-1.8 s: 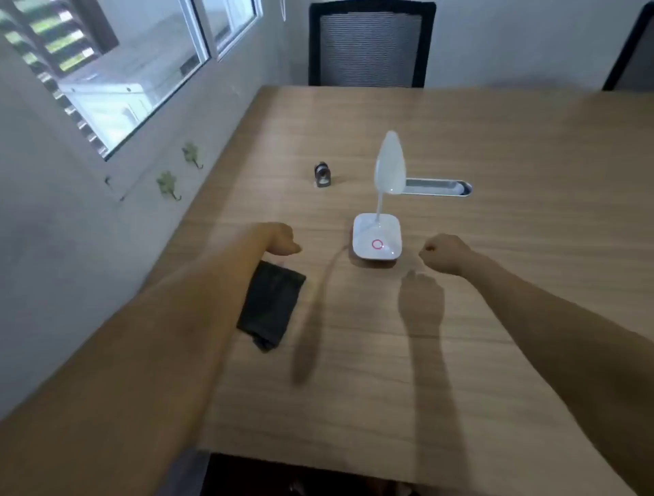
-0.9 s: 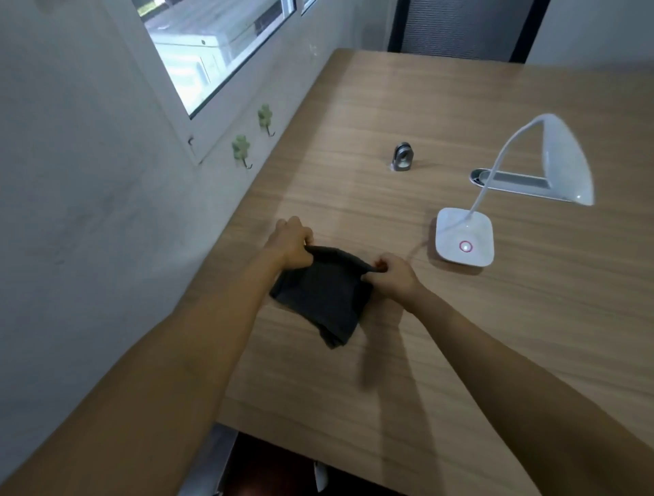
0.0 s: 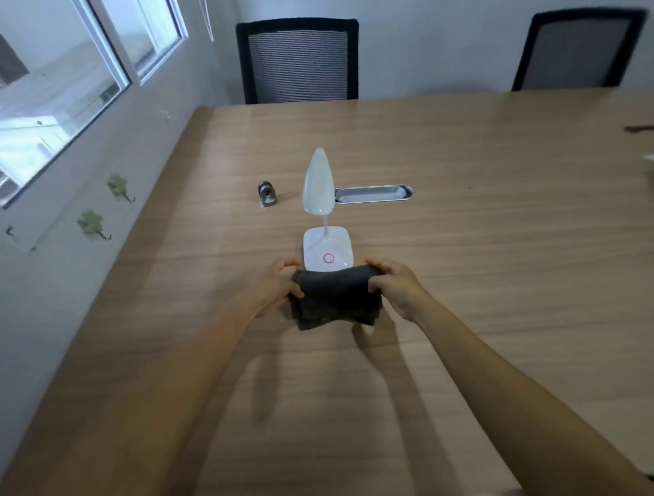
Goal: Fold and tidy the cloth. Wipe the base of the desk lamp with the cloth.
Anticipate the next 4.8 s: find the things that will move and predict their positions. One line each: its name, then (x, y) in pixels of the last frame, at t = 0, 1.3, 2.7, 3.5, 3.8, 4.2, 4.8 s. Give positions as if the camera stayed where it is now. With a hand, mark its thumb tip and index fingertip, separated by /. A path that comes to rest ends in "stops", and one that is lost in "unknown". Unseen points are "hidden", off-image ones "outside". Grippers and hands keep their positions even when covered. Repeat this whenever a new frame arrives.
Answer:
black cloth: (336, 295) (349, 282) (331, 258) (336, 241) (341, 258) (333, 241) (347, 281)
left hand: (300, 296)/(303, 266) (314, 282)/(304, 283) (314, 271)/(312, 238) (315, 274)/(309, 243) (314, 274)/(309, 241) (318, 274)/(310, 240) (319, 275)/(310, 245)
right hand: (372, 290)/(363, 265) (379, 258)/(364, 261) (342, 275)/(333, 258) (344, 245)/(346, 239) (350, 276)/(344, 261) (345, 246)/(343, 238) (333, 244)/(340, 238)

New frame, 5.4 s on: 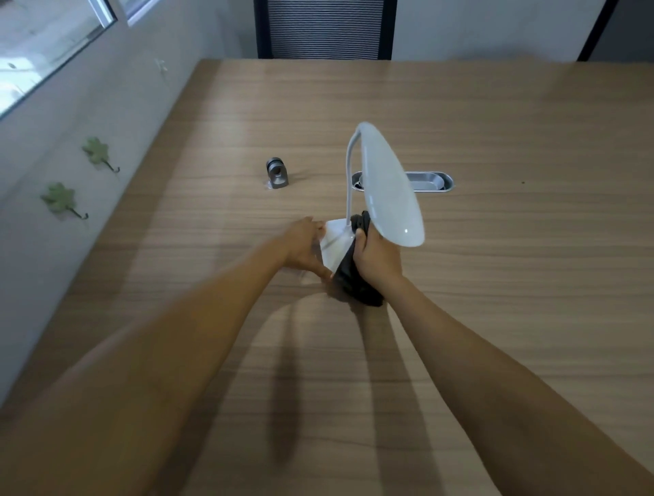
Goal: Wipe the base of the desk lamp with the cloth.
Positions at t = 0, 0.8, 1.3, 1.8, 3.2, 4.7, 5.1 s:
black cloth: (355, 276) (343, 283) (349, 278) (353, 275) (378, 284) (380, 285) (366, 302)
white gooseneck desk lamp: (340, 243) (339, 242) (346, 239) (347, 237) (343, 248) (346, 258) (350, 254)
left hand: (339, 280)/(325, 232) (339, 281)/(329, 228) (339, 278)/(327, 226) (351, 278)/(325, 242) (346, 300)/(313, 278) (350, 288)/(336, 232) (352, 288)/(339, 234)
right hand: (360, 230)/(369, 219) (350, 255)/(362, 229) (355, 285)/(354, 256) (359, 270)/(360, 244) (370, 243)/(369, 223) (368, 242)/(363, 224) (368, 261)/(368, 236)

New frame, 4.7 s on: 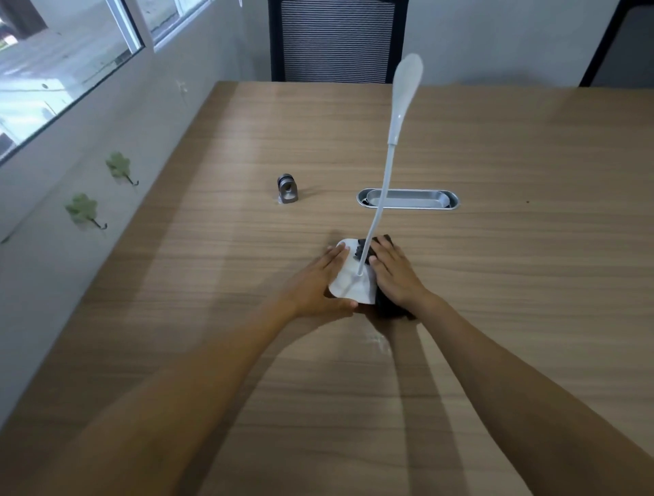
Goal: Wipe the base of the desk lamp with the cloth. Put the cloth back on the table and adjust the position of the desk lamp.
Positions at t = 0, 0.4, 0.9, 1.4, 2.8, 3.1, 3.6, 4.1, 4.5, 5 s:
black cloth: (386, 300) (372, 315) (365, 319) (371, 309) (383, 341) (400, 338) (416, 357) (421, 365) (275, 340) (215, 358)
left hand: (357, 302)/(344, 246) (359, 301)/(347, 249) (359, 297)/(347, 248) (360, 295)/(344, 246) (363, 294)/(344, 242) (348, 293)/(338, 298) (395, 325)/(396, 295) (382, 341)/(383, 329) (241, 327)/(233, 320) (180, 337)/(168, 314)
right hand: (375, 257)/(370, 239) (375, 275)/(375, 251) (373, 285)/(374, 259) (375, 273)/(375, 250) (388, 331)/(378, 297) (448, 341)/(456, 348) (442, 376)/(449, 374) (450, 359)/(446, 339) (316, 322)/(311, 318) (260, 322)/(262, 313)

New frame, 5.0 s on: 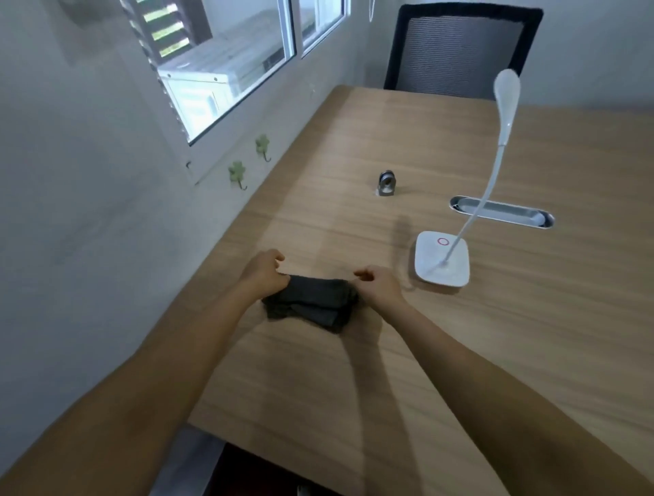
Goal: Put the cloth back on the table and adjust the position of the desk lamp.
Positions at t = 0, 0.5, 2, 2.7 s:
black cloth: (312, 301) (336, 310) stops
left hand: (290, 278)/(281, 260) (419, 246)/(423, 239) (419, 267)/(413, 264) (418, 286)/(424, 268)
right hand: (352, 281)/(353, 277) (438, 309)/(457, 284) (439, 303)/(450, 276) (468, 294)/(473, 272)

